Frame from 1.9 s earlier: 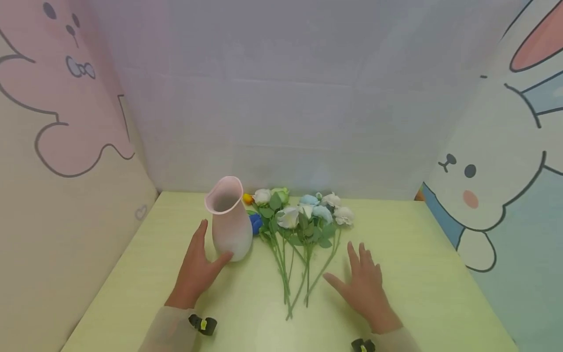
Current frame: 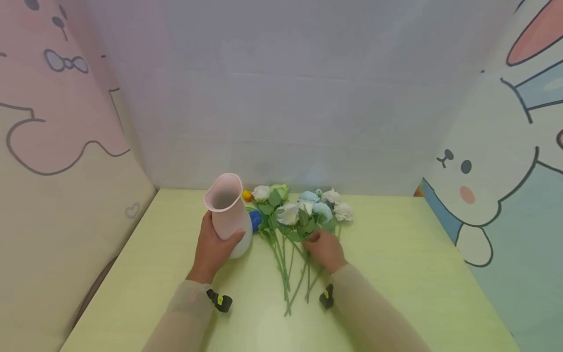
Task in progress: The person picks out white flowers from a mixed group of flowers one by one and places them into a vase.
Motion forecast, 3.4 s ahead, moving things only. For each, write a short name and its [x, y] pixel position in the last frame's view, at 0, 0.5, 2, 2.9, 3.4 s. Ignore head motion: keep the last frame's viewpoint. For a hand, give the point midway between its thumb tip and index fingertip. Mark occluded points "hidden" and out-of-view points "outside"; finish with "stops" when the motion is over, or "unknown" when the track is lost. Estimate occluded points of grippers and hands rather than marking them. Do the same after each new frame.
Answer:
white rose with dark green leaves: [307, 230] [308, 228] [304, 217] [295, 185] [292, 164]
right hand: [305, 243] [309, 239] [305, 228] [292, 199] [283, 177]

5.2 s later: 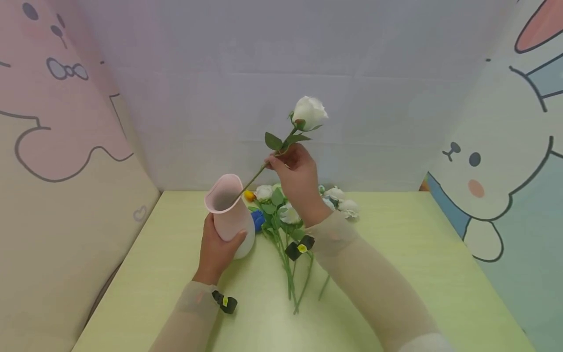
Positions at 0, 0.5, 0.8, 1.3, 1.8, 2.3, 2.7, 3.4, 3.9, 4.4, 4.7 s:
white rose with dark green leaves: [287, 143] [275, 156] [271, 161] [266, 167] [261, 168] [264, 171] [258, 170] [253, 167] [253, 166] [245, 164] [236, 171]
right hand: [270, 154] [260, 168] [256, 173] [250, 179] [246, 181] [244, 181] [242, 183] [244, 192] [245, 176] [240, 176] [233, 184]

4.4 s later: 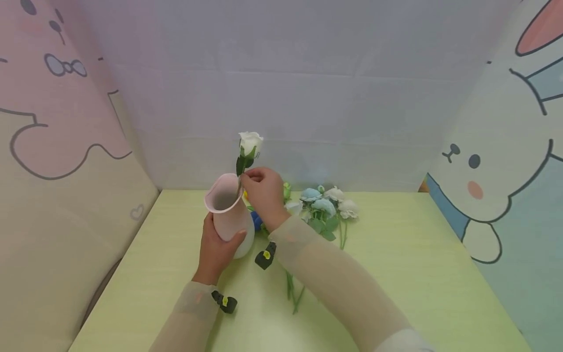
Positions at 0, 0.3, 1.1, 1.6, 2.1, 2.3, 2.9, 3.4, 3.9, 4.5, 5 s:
white rose with dark green leaves: [245, 163] [236, 171] [220, 186] stops
right hand: [240, 176] [233, 183] [243, 186] [271, 189] [290, 206] [288, 211] [291, 229] [295, 230] stops

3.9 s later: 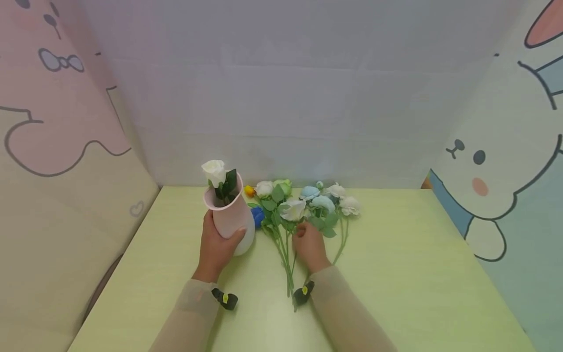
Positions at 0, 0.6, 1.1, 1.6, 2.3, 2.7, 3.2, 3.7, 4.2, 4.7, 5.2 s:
white ruffled flower with yellow streaks: [294, 219] [293, 220] [294, 219] [295, 218] [295, 213] [294, 199] [286, 184] [283, 175] [282, 165] [284, 153] [292, 140]
right hand: [295, 232] [296, 232] [296, 230] [294, 229] [295, 222] [288, 210] [281, 198] [274, 185] [272, 174] [271, 162] [278, 149]

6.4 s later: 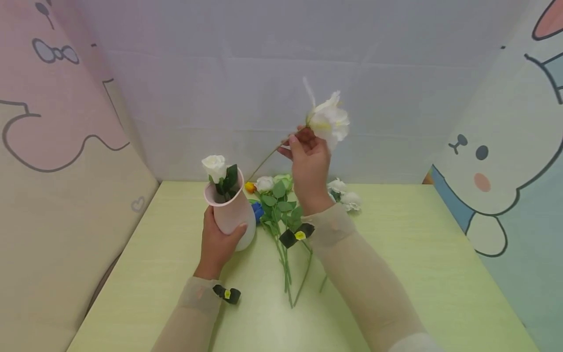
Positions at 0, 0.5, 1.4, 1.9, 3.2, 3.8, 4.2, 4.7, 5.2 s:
white ruffled flower with yellow streaks: [307, 128] [304, 128] [277, 145] [267, 152] [250, 170] stops
right hand: [291, 131] [288, 133] [260, 152] [251, 161] [246, 184] [254, 192] [270, 201] [280, 208] [278, 218]

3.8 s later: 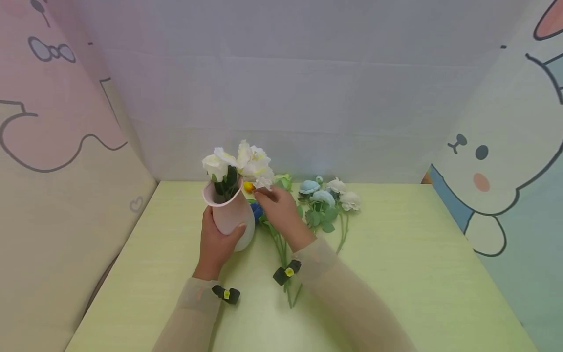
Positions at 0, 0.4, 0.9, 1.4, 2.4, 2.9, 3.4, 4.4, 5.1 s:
round white flower with light green leaves: [269, 197] [269, 197] [269, 197] [269, 197] [269, 197] [269, 197] [275, 203] [276, 199] [279, 190]
right hand: [253, 192] [269, 201] [279, 208] [277, 218] [273, 220] [274, 221] [276, 222] [275, 217] [271, 212]

